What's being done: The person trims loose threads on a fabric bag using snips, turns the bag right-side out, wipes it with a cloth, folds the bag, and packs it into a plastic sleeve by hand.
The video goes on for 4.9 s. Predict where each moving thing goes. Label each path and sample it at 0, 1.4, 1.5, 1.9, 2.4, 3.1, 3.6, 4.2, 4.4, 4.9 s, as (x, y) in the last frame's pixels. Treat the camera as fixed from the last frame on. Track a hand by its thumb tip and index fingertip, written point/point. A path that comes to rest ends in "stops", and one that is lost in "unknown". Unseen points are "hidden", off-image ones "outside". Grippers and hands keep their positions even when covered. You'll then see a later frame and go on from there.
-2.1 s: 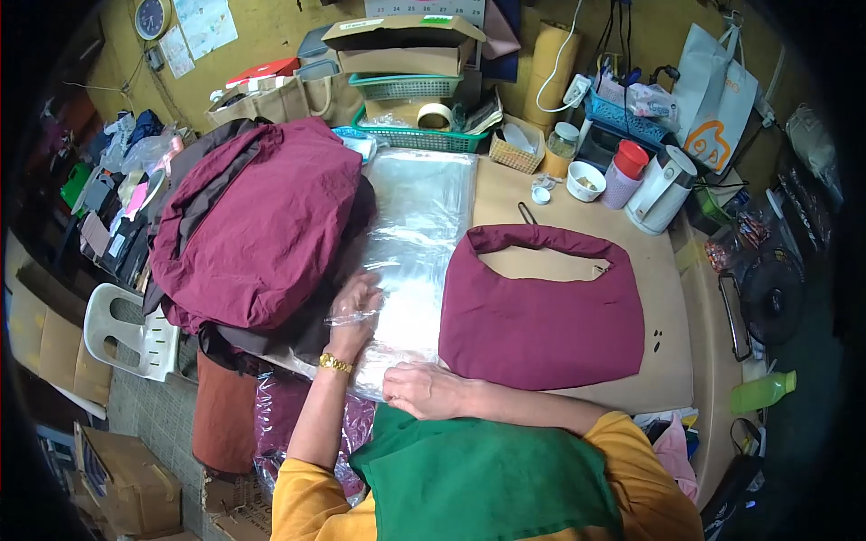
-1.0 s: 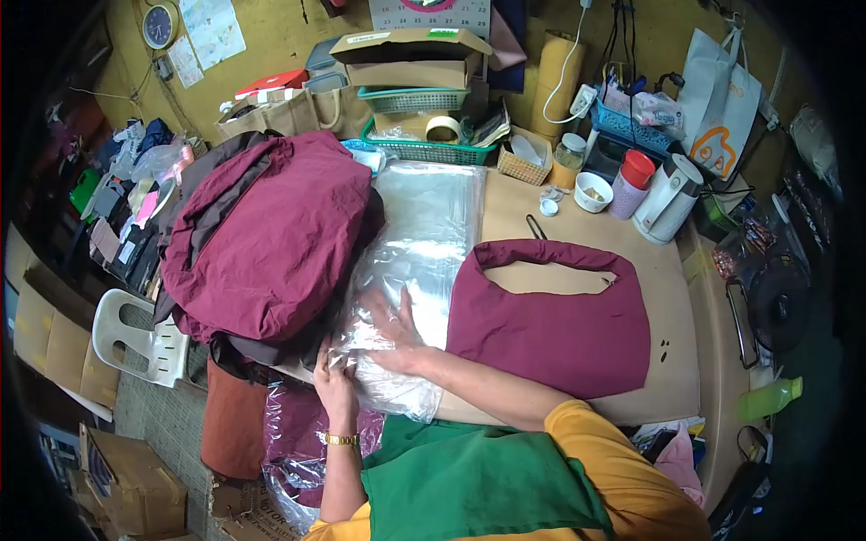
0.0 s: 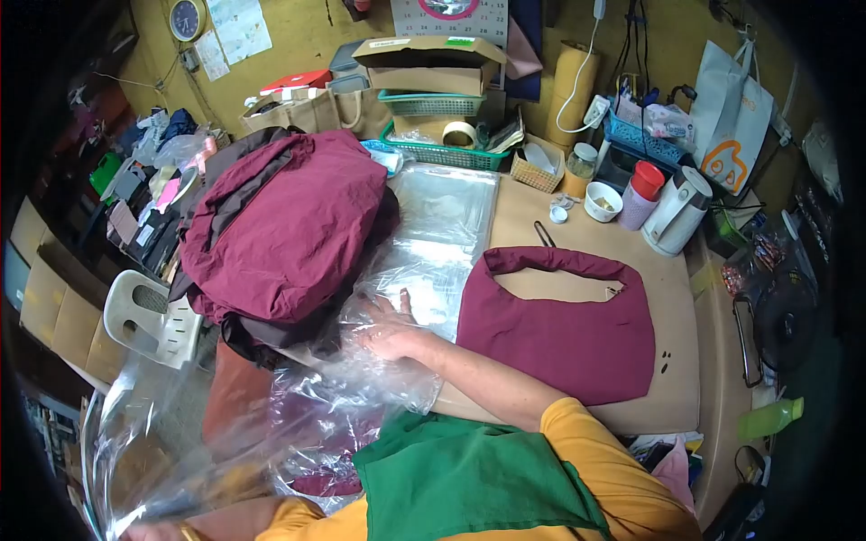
clear plastic sleeve: (250, 440) (316, 369) (313, 370) (313, 371) (308, 371) (357, 384) (470, 395) (500, 386) (511, 384) (500, 382)
blue and white plastic packet: (383, 156) (383, 151) (396, 148) (387, 106) (282, 89) (293, 88) stops
left hand: (127, 492)/(108, 491) (379, 338)/(367, 307) (381, 334)/(368, 306) (382, 334)/(369, 305) (380, 332)/(367, 304) (490, 363)/(495, 318) (514, 362)/(511, 331) (510, 334)/(498, 348) (511, 332)/(515, 334) (395, 278)/(418, 296)
right hand: (355, 338)/(353, 329) (384, 152)/(397, 152) (403, 148)/(415, 145) (436, 102)/(434, 102) (307, 79)/(316, 79) (469, 332)/(464, 347) (566, 344)/(571, 337) (623, 327)/(617, 336) (614, 343)/(613, 348) (607, 390)/(613, 393)

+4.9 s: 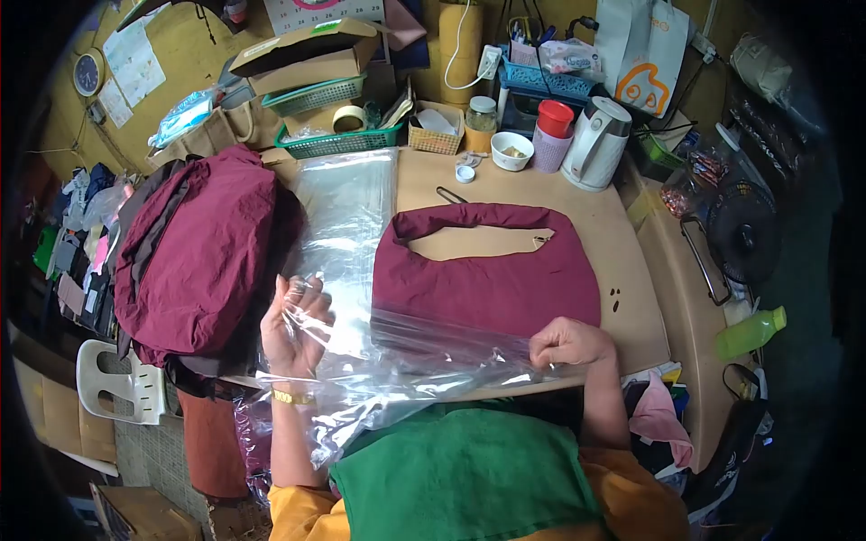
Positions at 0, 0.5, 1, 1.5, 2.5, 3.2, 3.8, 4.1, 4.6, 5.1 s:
maroon fabric shoulder bag: (484, 288) (484, 288) (484, 288) (484, 288) (484, 288) (477, 284) (466, 292) (462, 290) (495, 288) (491, 276)
clear plastic sleeve: (413, 365) (443, 354) (397, 350) (424, 341) (445, 338) (334, 277) (321, 289) stops
left hand: (280, 283)/(305, 295) (364, 361)/(369, 345) (279, 294)/(300, 311) (327, 336)/(334, 337) (297, 328)/(331, 325) (419, 305)/(402, 270) (353, 294)/(313, 264) (346, 293)/(311, 264) (369, 302)/(340, 265) (401, 289)/(352, 267)
right hand: (544, 347)/(553, 349) (580, 286)/(563, 292) (538, 344)/(537, 350) (550, 285)/(522, 297) (596, 267)/(590, 307) (457, 331)/(469, 288) (543, 357)/(536, 328) (548, 359)/(542, 327) (414, 330)/(417, 290) (407, 285)/(422, 270)

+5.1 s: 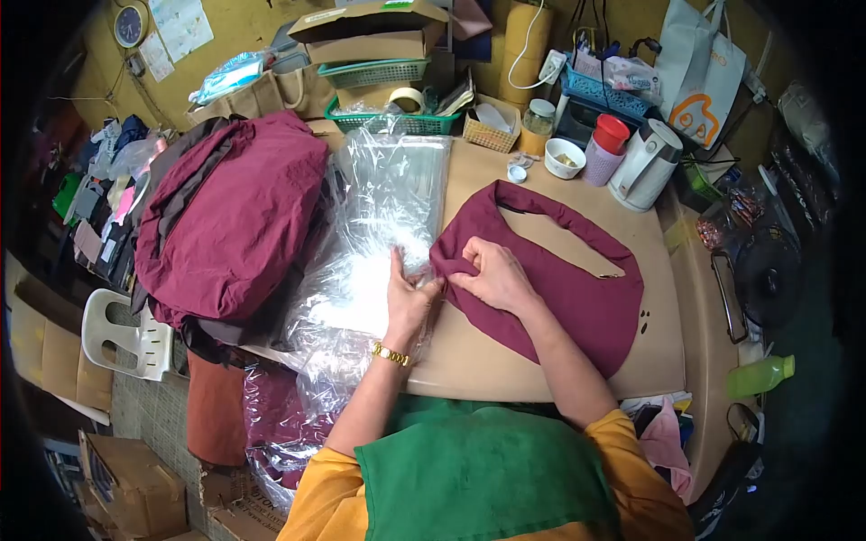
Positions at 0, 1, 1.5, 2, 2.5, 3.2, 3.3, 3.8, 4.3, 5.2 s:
maroon fabric shoulder bag: (539, 281) (530, 293) (534, 292) (546, 296) (550, 294) (513, 315) (516, 311) (619, 278) (463, 281) (560, 234)
clear plastic sleeve: (365, 270) (371, 269) (375, 262) (400, 258) (425, 257) (362, 276) (354, 272) (394, 280) (373, 282) (549, 270)
left hand: (447, 281)/(397, 251) (418, 271)/(364, 231) (427, 287)/(384, 229) (493, 288)/(475, 240) (541, 321)/(508, 255) (340, 332)/(307, 290) (302, 322)/(250, 277) (434, 357)/(447, 307) (353, 319)/(343, 279) (523, 348)/(524, 326)
right hand: (455, 278)/(472, 265) (506, 348)/(502, 334) (499, 349)/(497, 325) (490, 361)/(490, 329) (609, 385)/(602, 365) (500, 297)/(495, 285) (499, 296)/(497, 283) (653, 278)/(654, 275) (469, 290)/(471, 288) (525, 251)/(524, 230)

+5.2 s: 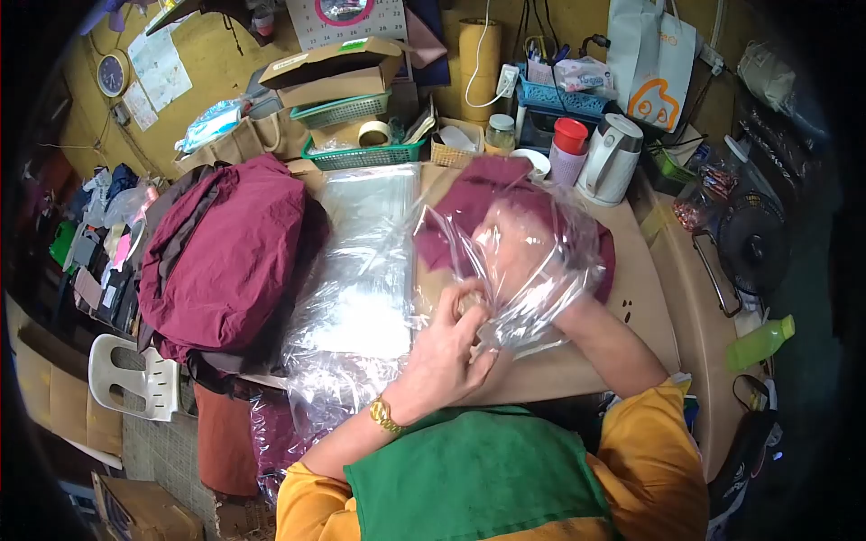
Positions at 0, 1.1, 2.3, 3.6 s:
maroon fabric shoulder bag: (511, 237) (537, 312) (505, 295) (459, 302)
clear plastic sleeve: (503, 270) (539, 318) (509, 308) (469, 305)
left hand: (488, 345)/(484, 324) (621, 411)/(639, 375) (384, 292)/(363, 269) (373, 332)/(371, 316)
right hand: (480, 257)/(478, 238) (488, 320)/(476, 279) (435, 351)/(413, 312) (409, 381)/(386, 348)

